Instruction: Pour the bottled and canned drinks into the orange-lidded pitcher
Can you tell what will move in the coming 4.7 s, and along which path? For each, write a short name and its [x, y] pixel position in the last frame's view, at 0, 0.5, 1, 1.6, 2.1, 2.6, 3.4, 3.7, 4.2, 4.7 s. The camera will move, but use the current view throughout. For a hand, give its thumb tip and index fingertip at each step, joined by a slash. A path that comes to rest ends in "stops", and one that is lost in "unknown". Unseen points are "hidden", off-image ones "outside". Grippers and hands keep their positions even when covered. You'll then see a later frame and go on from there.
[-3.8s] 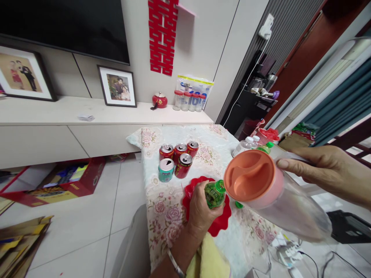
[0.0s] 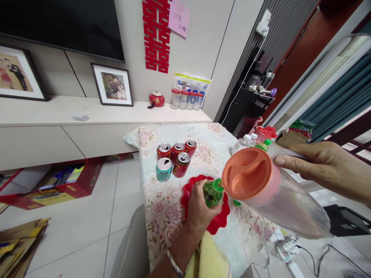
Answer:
clear pitcher with orange lid: hidden hidden [277, 192] hidden hidden [286, 162] [234, 154] stops
left hand: [217, 198]/[207, 179] [217, 198]/[207, 180] [217, 198]/[207, 180] [217, 197]/[209, 179] [216, 197]/[207, 180] [214, 198]/[203, 181] stops

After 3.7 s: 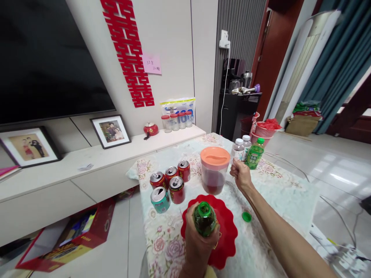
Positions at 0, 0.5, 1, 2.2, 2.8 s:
green bottle cap: [246, 217] [246, 217] [248, 216] [207, 207] [201, 207]
right hand: [231, 158]/[229, 157] [245, 185]/[245, 185] [244, 217]/[243, 210] [207, 211]/[199, 205] [201, 210]/[201, 215]

